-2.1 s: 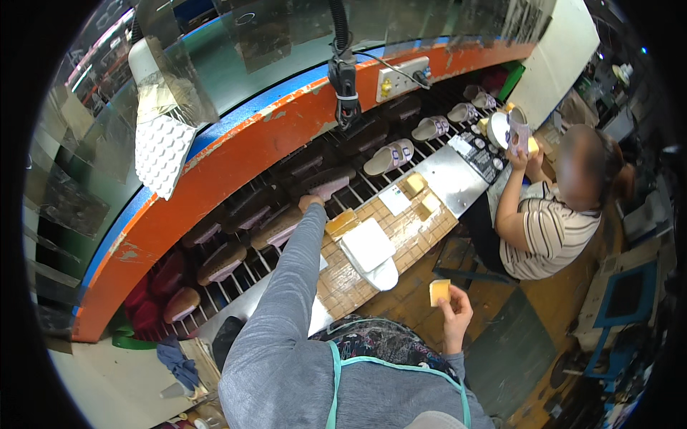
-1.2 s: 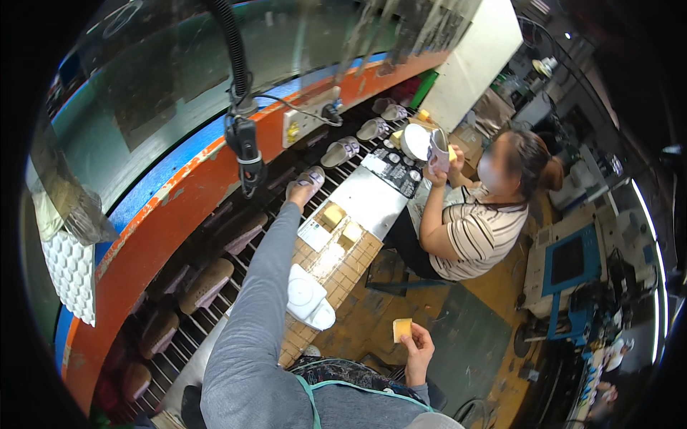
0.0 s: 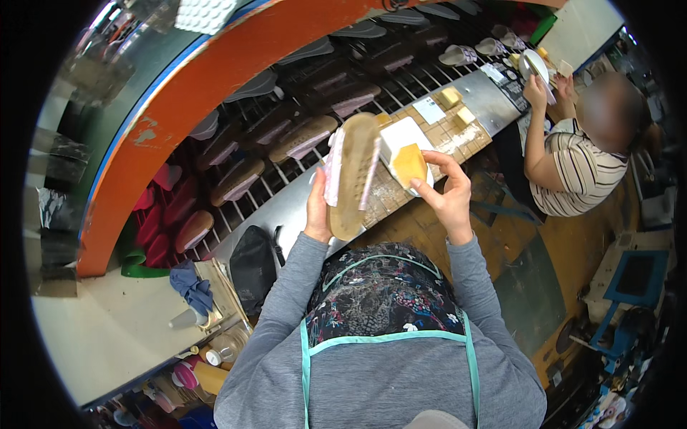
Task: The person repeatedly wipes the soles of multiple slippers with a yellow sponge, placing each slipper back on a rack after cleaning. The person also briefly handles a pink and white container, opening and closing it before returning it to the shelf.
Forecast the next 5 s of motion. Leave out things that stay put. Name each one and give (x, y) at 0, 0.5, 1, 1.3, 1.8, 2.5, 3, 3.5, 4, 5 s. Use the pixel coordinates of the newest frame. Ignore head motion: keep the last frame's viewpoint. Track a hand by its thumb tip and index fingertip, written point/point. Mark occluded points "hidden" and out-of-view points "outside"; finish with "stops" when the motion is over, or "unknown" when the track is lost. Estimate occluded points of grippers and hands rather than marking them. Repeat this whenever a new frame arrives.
yellow sponge: (409, 165) (356, 191) (351, 185) (363, 195) (386, 223) (408, 200) (420, 204) (402, 193) (350, 144) (443, 196)
slipper with lilac straps and brown sole: (352, 175) (352, 210) (350, 209) (360, 189) (384, 148) (372, 111) (370, 116) (362, 120) (347, 135) (289, 184)
left hand: (317, 174)/(345, 166) (304, 212)/(339, 195) (304, 208)/(340, 190) (315, 182)/(354, 169) (339, 136)/(382, 125) (337, 145)/(363, 114) (323, 125)/(356, 104) (309, 129)/(348, 110) (299, 135)/(335, 123) (195, 234)/(226, 177)
right hand: (415, 182)/(425, 159) (369, 216)/(362, 193) (368, 205)/(357, 183) (381, 211)/(366, 192) (406, 224)/(393, 209) (415, 222)/(423, 191) (429, 217)/(425, 195) (397, 209)/(411, 189) (355, 176)/(353, 147) (439, 205)/(446, 192)

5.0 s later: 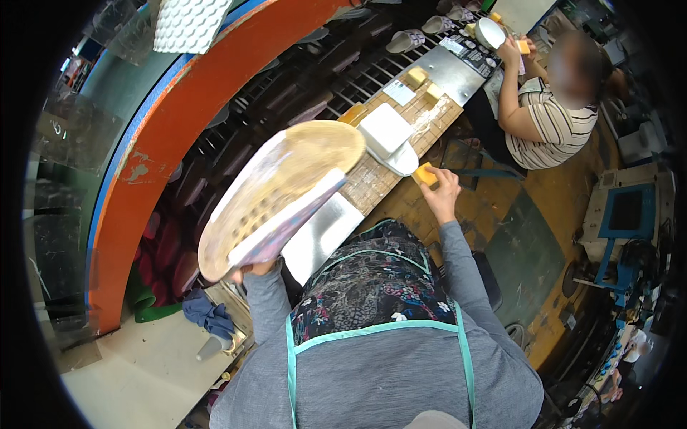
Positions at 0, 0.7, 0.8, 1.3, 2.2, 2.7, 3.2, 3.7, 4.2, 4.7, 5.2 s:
yellow sponge: (425, 175) (361, 185) (361, 214) (335, 176) (337, 231) (318, 220) (319, 242) (311, 233) (306, 252) (342, 217) (339, 157)
slipper with lilac straps and brown sole: (279, 198) (329, 175) (332, 177) (318, 241) (314, 198) (268, 200) (210, 242) (236, 241) (209, 253) (234, 229) (294, 134)
left hand: (201, 269)/(217, 206) (274, 134)/(303, 123) (285, 134)/(310, 129) (291, 162)/(318, 168) (273, 123)/(297, 137) (214, 151)/(241, 148) (167, 215)/(190, 194) (189, 208)/(208, 186) (169, 244)/(175, 213) (191, 214)/(209, 179) (240, 124)/(266, 104)
right hand: (423, 184)/(428, 170) (385, 200)/(373, 177) (380, 221)/(358, 205) (360, 191)/(339, 175) (361, 236)/(339, 229) (346, 228)/(322, 214) (336, 252)/(316, 236) (333, 243)/(308, 230) (325, 262)/(305, 250) (338, 233)/(340, 214) (360, 172)/(339, 152)

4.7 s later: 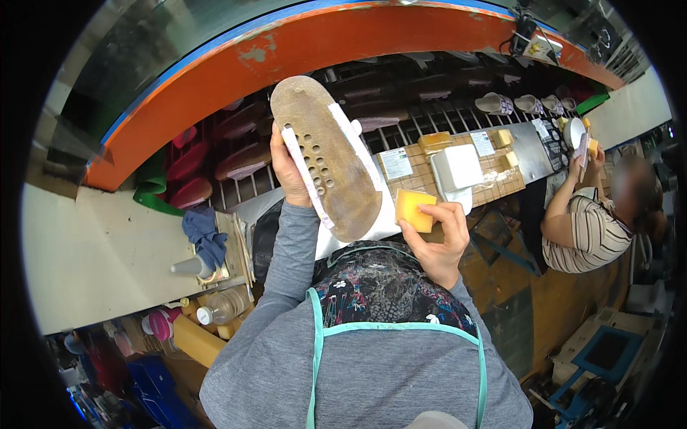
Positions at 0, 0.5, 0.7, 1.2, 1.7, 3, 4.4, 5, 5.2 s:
yellow sponge: (415, 210) (442, 160) (470, 188) (470, 197) (459, 214) (490, 235) (424, 196) (430, 178) (432, 180)
slipper with lilac straps and brown sole: (328, 158) (417, 121) (416, 121) (431, 134) (421, 143) (373, 114) (427, 116) stops
left hand: (275, 126)/(311, 108) (371, 82)/(399, 82) (361, 83)/(384, 77) (378, 93)/(404, 88) (383, 91)/(406, 93) (357, 100)/(359, 101) (255, 229)/(259, 226) (221, 342)/(226, 338) (205, 342)/(207, 339)
right hand: (401, 223)/(418, 206) (449, 182)/(446, 155) (467, 205)/(468, 183) (462, 209)/(480, 191) (451, 228)/(465, 207) (493, 235)/(495, 236) (422, 203)/(427, 184) (431, 184)/(427, 166) (434, 170)/(429, 161)

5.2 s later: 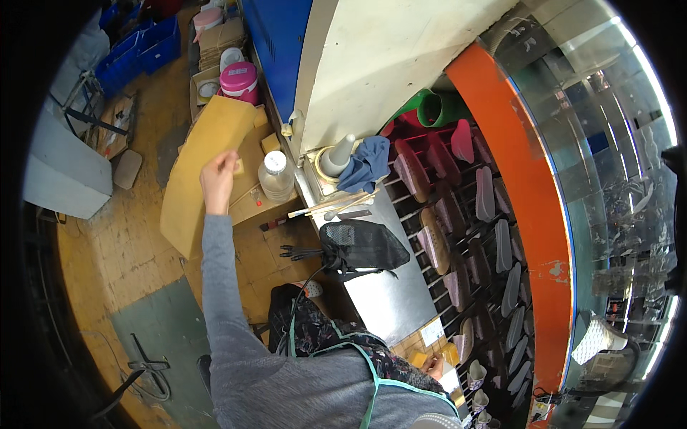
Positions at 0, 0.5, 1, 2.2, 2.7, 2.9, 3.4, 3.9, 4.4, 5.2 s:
large yellow foam slab: (201, 172) (201, 172) (203, 163) (155, 168) (169, 66) (192, 54) (209, 63) (207, 60) (207, 62) (203, 53)
left hand: (231, 151)/(233, 151) (211, 94)/(202, 88) (212, 220)/(197, 177) (135, 196)/(129, 187) (155, 78)/(151, 71) (176, 62)/(172, 56) (190, 83)/(177, 74) (187, 82)/(182, 60) (184, 92)/(173, 72) (201, 108)/(196, 86)
right hand: (428, 360)/(434, 354) (429, 363)/(435, 358) (427, 350)/(435, 343) (426, 347)/(430, 337) (421, 345)/(424, 336) (412, 345)/(416, 336) (407, 331)/(409, 321) (411, 328)/(412, 318) (406, 320)/(406, 311) (403, 297)/(401, 288)

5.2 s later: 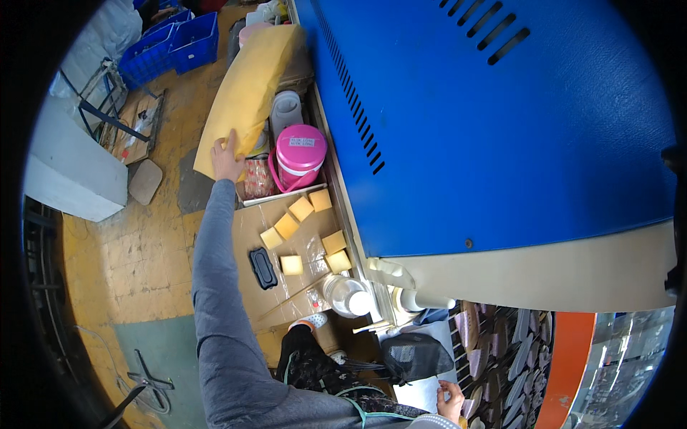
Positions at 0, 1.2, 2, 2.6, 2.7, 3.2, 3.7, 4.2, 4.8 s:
large yellow foam slab: (247, 97) (276, 70) (285, 67) stops
pink and white container with handle: (299, 157) (299, 157) (299, 157) (299, 157) (297, 156) (306, 158) outside outside outside
round pink lid: (302, 146) (302, 146) (302, 146) (302, 146) (302, 146) (295, 140) (273, 376) outside outside
left hand: (238, 158)/(232, 128) (236, 97)/(216, 96) (276, 110)/(247, 109) (264, 160)/(266, 168) (258, 160)/(267, 166) (280, 110)/(287, 117) unknown
right hand: (440, 391)/(440, 383) (430, 398)/(431, 393) (428, 393)/(429, 387) (427, 392)/(428, 386) (428, 391)/(428, 385) (424, 399)/(427, 393) unknown

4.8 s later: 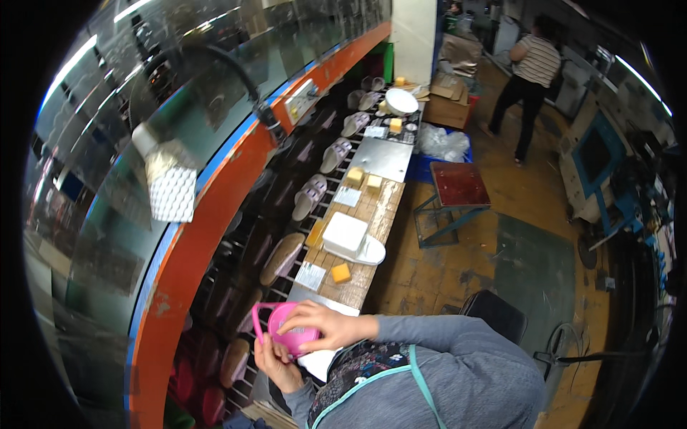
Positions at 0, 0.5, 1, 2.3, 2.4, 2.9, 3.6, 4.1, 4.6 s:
pink and white container with handle: (292, 329) (277, 331) (284, 323) (299, 370) (301, 372) (307, 365) (308, 366) (298, 371) (274, 404)
round pink lid: (292, 326) (278, 327) (287, 315) (321, 312) (312, 326) hidden hidden hidden hidden
clear drinking straw: hidden hidden hidden (289, 356) (291, 360) (303, 348) (291, 353) (301, 370) outside
left hand: (262, 338)/(268, 338) (262, 337)/(266, 320) (260, 330)/(261, 314) (254, 401)/(223, 384) (257, 407)/(228, 390) (275, 399)/(240, 389) (276, 401)/(237, 391) (262, 410)/(215, 392) outside
right hand: (312, 358)/(283, 329) (292, 357)/(258, 330) (303, 362)/(282, 358) (312, 315)/(313, 303) (309, 323)/(305, 310) (303, 351)/(308, 342) (294, 356)/(294, 347) (311, 377)/(306, 367) outside

